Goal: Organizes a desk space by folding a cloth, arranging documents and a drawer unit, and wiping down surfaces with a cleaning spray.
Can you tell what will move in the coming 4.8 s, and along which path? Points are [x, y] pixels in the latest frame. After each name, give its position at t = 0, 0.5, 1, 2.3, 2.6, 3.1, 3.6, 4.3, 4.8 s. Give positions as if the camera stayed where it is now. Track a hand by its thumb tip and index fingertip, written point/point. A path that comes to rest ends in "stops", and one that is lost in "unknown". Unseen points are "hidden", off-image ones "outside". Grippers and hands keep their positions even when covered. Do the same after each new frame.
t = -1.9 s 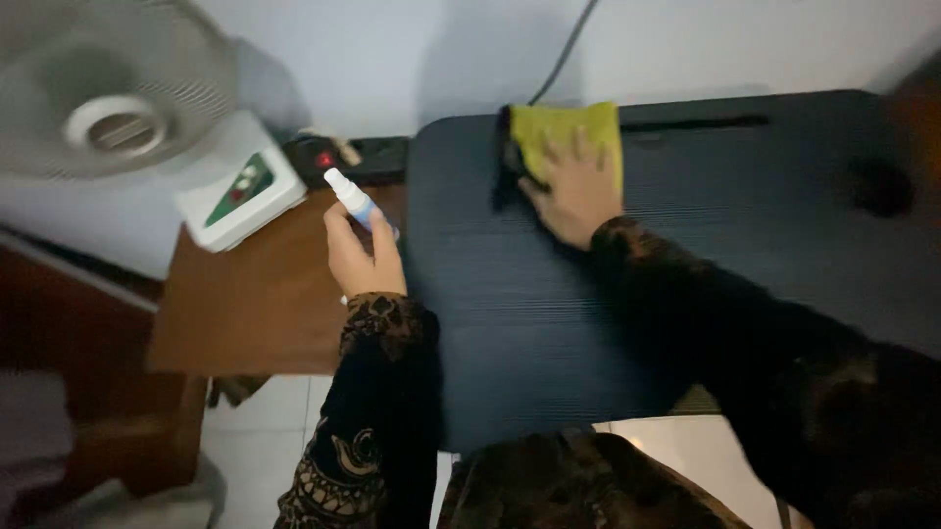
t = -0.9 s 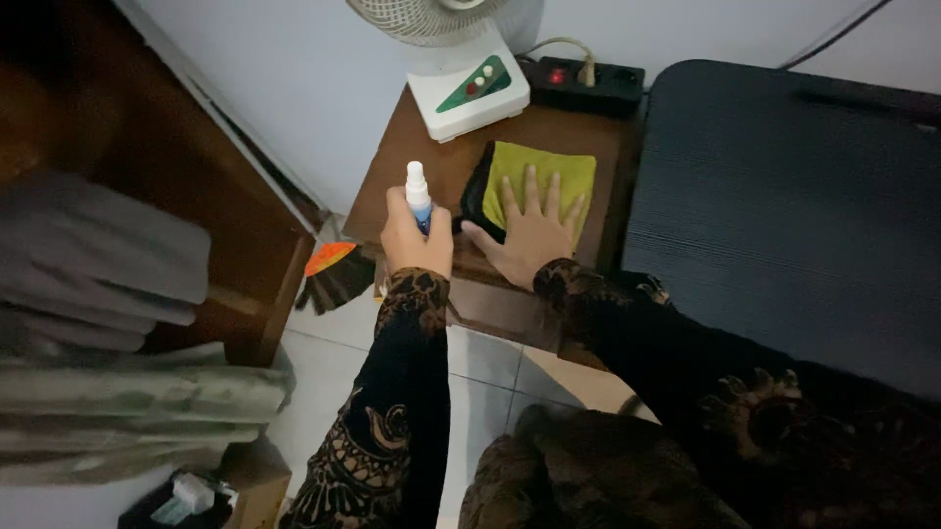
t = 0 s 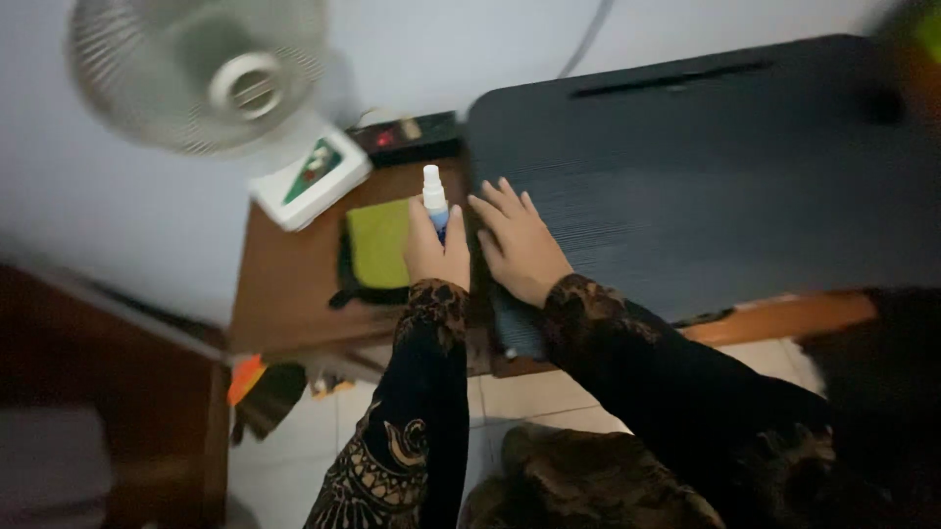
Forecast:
small blue and white spray bottle: [435, 203] [826, 182] outside outside outside outside outside outside outside
translucent plastic drawer: hidden outside outside outside outside outside outside [908, 168] [906, 163]
left hand: [456, 207]/[438, 203] [828, 186]/[820, 182] outside outside outside outside outside [892, 154]/[892, 161] [903, 150]/[880, 170]
right hand: [482, 233]/[474, 196] [844, 194]/[817, 188] outside outside outside outside outside outside outside

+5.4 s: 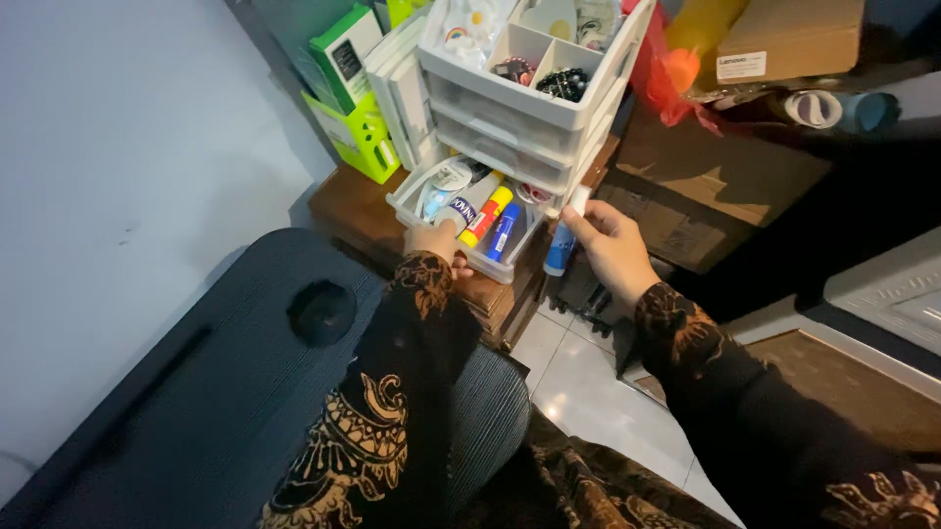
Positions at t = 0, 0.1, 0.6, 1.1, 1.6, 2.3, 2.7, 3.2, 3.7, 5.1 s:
small blue and white spray bottle: [566, 234] [567, 235] [572, 224] [499, 186] [477, 214] [464, 199] [471, 214] [478, 214] [478, 211] hidden
small clear bottle cap: [581, 194] [583, 195] [599, 186] [512, 159] [492, 180] [465, 166] [485, 183] [497, 192] [495, 187] hidden
translucent plastic drawer: [468, 213] [470, 215] [470, 209] [459, 200] [443, 212] [448, 210] [448, 208] [449, 208] [465, 208] [508, 200]
left hand: [452, 220]/[433, 231] [454, 226]/[429, 236] [498, 240]/[481, 227] [497, 239]/[491, 232] [460, 240]/[422, 215] [459, 232]/[429, 229] [452, 233]/[429, 228] [458, 239]/[430, 231] [465, 230]/[440, 218] [458, 297]/[442, 267]
right hand: [569, 212]/[563, 218] [571, 211]/[563, 219] [580, 205]/[580, 209] [496, 180]/[516, 151] [480, 198]/[510, 179] [461, 203]/[471, 160] [468, 195]/[494, 174] [465, 237]/[493, 216] [509, 234]/[516, 215] [508, 314]/[508, 261]

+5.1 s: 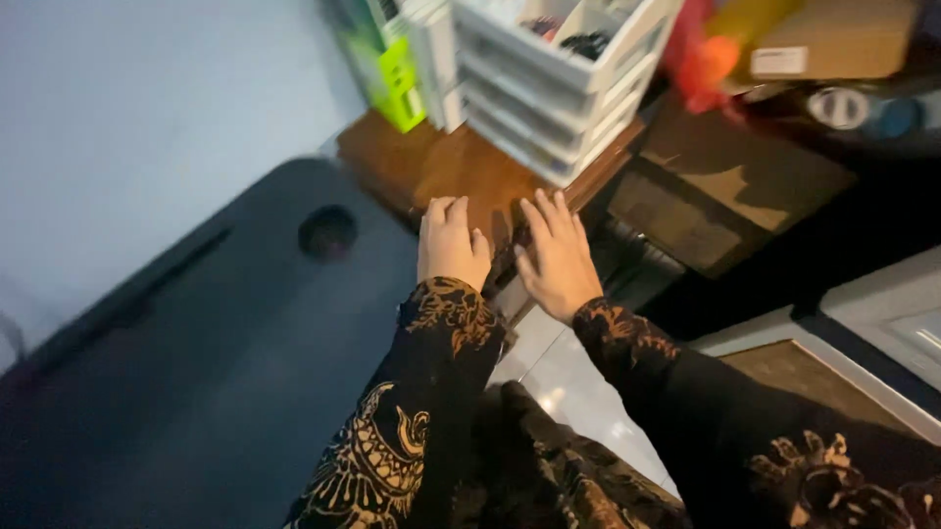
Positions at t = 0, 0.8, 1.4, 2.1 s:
left hand: [475, 230]/[463, 200] [382, 467]/[341, 431] outside outside
right hand: [520, 252]/[528, 199] [495, 365]/[491, 312] outside/[509, 486] outside

